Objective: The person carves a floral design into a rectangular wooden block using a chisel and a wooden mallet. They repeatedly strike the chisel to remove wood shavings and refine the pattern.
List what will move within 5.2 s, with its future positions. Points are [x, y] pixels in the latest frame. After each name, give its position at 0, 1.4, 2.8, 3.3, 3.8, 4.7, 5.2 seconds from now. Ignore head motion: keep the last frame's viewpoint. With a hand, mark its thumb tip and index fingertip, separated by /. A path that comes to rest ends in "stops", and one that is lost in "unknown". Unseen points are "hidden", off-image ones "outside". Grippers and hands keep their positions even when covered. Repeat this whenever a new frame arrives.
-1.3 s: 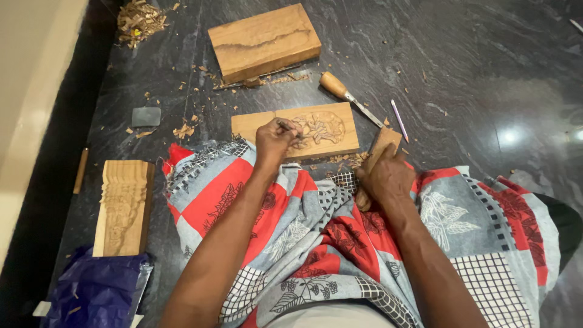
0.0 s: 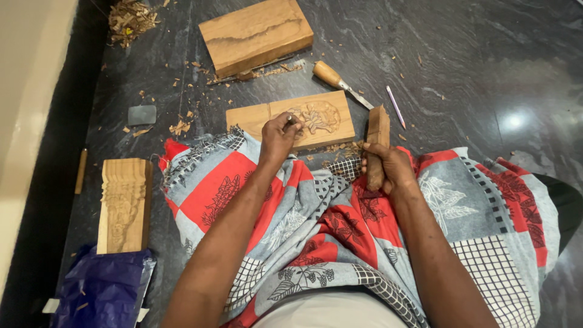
wooden mallet: [377, 146] [369, 103] [369, 101] [369, 97] [338, 63] [380, 113] [372, 116]
left hand: [299, 124]/[301, 124] [297, 124]/[301, 122] [295, 121]/[298, 115] [297, 123]/[304, 117] [299, 126]/[307, 120] [291, 119]/[292, 115] [301, 122]/[300, 124]
right hand: [367, 144]/[367, 148] [366, 144]/[389, 115] [367, 141]/[386, 119] [367, 140]/[385, 117] [353, 111]/[364, 84] [374, 156]/[392, 137] [371, 158]/[389, 139]

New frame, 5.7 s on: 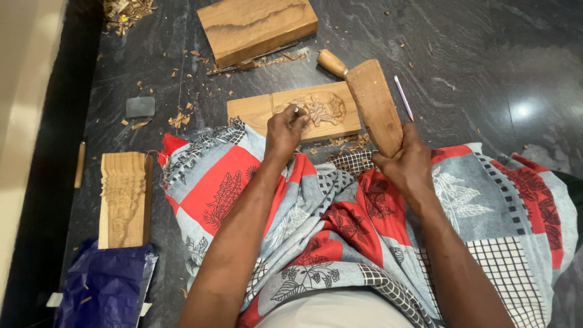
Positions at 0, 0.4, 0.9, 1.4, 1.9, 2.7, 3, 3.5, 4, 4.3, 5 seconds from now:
wooden mallet: [375, 109] [370, 109] [370, 105] [364, 133] [362, 133] [365, 128] [375, 115] [381, 107] [362, 105] [359, 108] [382, 140]
thin all-metal chisel: [297, 112] [306, 118] [283, 107] [266, 110] [280, 101] [323, 105] [326, 106] [329, 107] [331, 109] [330, 110] hidden
left hand: [307, 117]/[305, 117] [311, 122]/[308, 120] [287, 110]/[294, 108] [266, 107]/[267, 102] [290, 101]/[291, 99] [319, 111]/[322, 114] [320, 111]/[325, 114] [315, 109]/[324, 113] [319, 111]/[325, 114] [319, 113]/[325, 113] [251, 97]/[251, 92]
right hand: [376, 154]/[393, 134] [375, 150]/[395, 129] [373, 145]/[396, 125] [356, 164]/[363, 155] [355, 164]/[362, 155] [355, 160]/[363, 155] [360, 149]/[371, 142] [365, 144]/[379, 135] [355, 135]/[375, 102] [359, 140]/[372, 104] [375, 170]/[384, 148]

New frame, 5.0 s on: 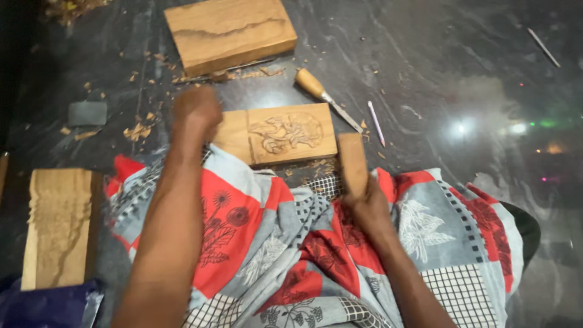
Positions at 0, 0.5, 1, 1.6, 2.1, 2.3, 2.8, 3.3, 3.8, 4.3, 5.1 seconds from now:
wooden mallet: [353, 166] [327, 195] [326, 196] [329, 195] [326, 191] [326, 193] [329, 189] [413, 146] [390, 143] [405, 133] [354, 128]
small chisel with dark wooden handle: [223, 77] [223, 77] [223, 77] [212, 66] [258, 101] [259, 101] [277, 91] [331, 109] [322, 106] [310, 125] [311, 125]
left hand: [212, 108]/[213, 102] [196, 89]/[198, 91] [184, 69]/[181, 65] [213, 59]/[215, 52] [256, 79]/[263, 75] [250, 80]/[262, 77] [287, 93]/[289, 80] [336, 133]/[339, 107] [326, 124]/[323, 100] [326, 122]/[327, 117] [327, 127]/[330, 118]
right hand: [346, 197]/[353, 173] [337, 232]/[347, 191] [337, 231]/[346, 195] [337, 229]/[347, 193] [340, 227]/[345, 192] [340, 228]/[345, 192] [343, 229]/[342, 197] [399, 168]/[401, 171] [374, 174]/[382, 178] [376, 169]/[386, 161] [357, 165]/[372, 127]

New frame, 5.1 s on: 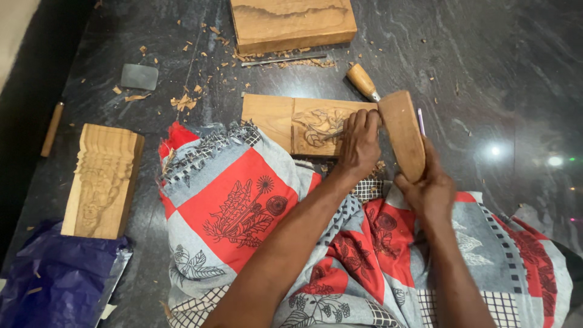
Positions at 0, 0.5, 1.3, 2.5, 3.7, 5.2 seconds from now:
wooden mallet: [404, 137] [401, 138] [413, 144] [417, 136] [436, 137] [416, 118]
small chisel with dark wooden handle: [357, 127] [358, 127] [358, 130] [358, 129] [370, 117] [356, 120]
left hand: [372, 131]/[378, 123] [371, 135]/[376, 124] [378, 131]/[376, 126] [376, 131]/[379, 127] [384, 129]/[385, 109] [372, 126]/[376, 117]
right hand: [399, 174]/[423, 138] [395, 172]/[412, 140] [397, 173]/[406, 154] [398, 168]/[417, 142] [412, 165]/[426, 152] [408, 152]/[419, 129]

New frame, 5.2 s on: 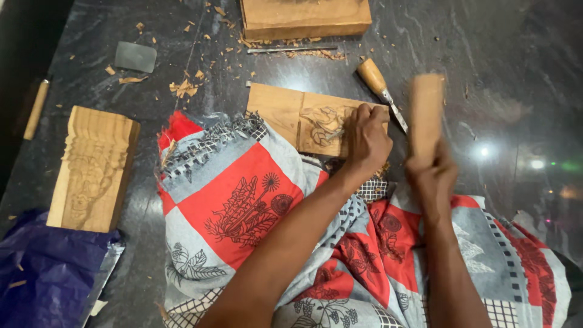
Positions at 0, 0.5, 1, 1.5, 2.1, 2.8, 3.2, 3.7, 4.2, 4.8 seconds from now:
wooden mallet: [424, 122] [440, 134] [433, 130] [407, 118] [428, 142] [414, 155] [414, 155] [406, 155] [410, 153] [459, 117]
small chisel with dark wooden handle: [364, 120] [377, 108] [370, 109] [353, 127] [363, 131] [336, 97] [298, 106] [293, 112] [303, 115] [302, 113]
left hand: [381, 128]/[386, 119] [388, 121]/[387, 95] [379, 120]/[378, 95] [379, 125]/[380, 112] [381, 134]/[383, 126] [353, 98]/[354, 90] [312, 113]/[309, 110] [312, 123]/[313, 129] [318, 128]/[319, 133] [318, 127]/[317, 130]
right hand: [415, 156]/[426, 134] [417, 167]/[435, 144] [411, 166]/[433, 136] [405, 153]/[422, 118] [406, 180]/[426, 153] [400, 187]/[411, 163] [401, 193]/[416, 160] [397, 194]/[413, 161] [399, 194]/[425, 156] [440, 175]/[498, 131]

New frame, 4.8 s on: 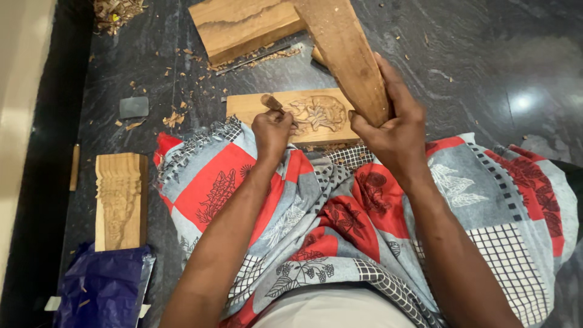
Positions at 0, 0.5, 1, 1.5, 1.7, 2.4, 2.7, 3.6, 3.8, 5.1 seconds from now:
wooden mallet: [344, 56] [292, 77] [330, 64] [368, 62] [363, 63] [354, 64] [297, 83] [359, 69] [358, 67] [361, 130]
small chisel with dark wooden handle: [274, 106] [288, 112] [287, 108] [268, 106] [269, 106] [279, 104] [284, 111] [271, 106] [274, 105] [266, 92]
left hand: [291, 113]/[293, 117] [296, 115]/[294, 118] [301, 117]/[302, 129] [286, 111]/[289, 115] [288, 110]/[292, 117] [295, 114]/[290, 118] [298, 117]/[291, 118] [288, 114]/[292, 117] [291, 114]/[292, 118] [269, 98]/[272, 91]
right hand: [358, 110]/[378, 55] [342, 104]/[328, 63] [357, 115]/[366, 64] [375, 116]/[397, 73] [373, 116]/[392, 71] [371, 113]/[383, 67] [348, 111]/[329, 70] [377, 118]/[392, 69] [377, 117]/[392, 67] [364, 168]/[371, 138]

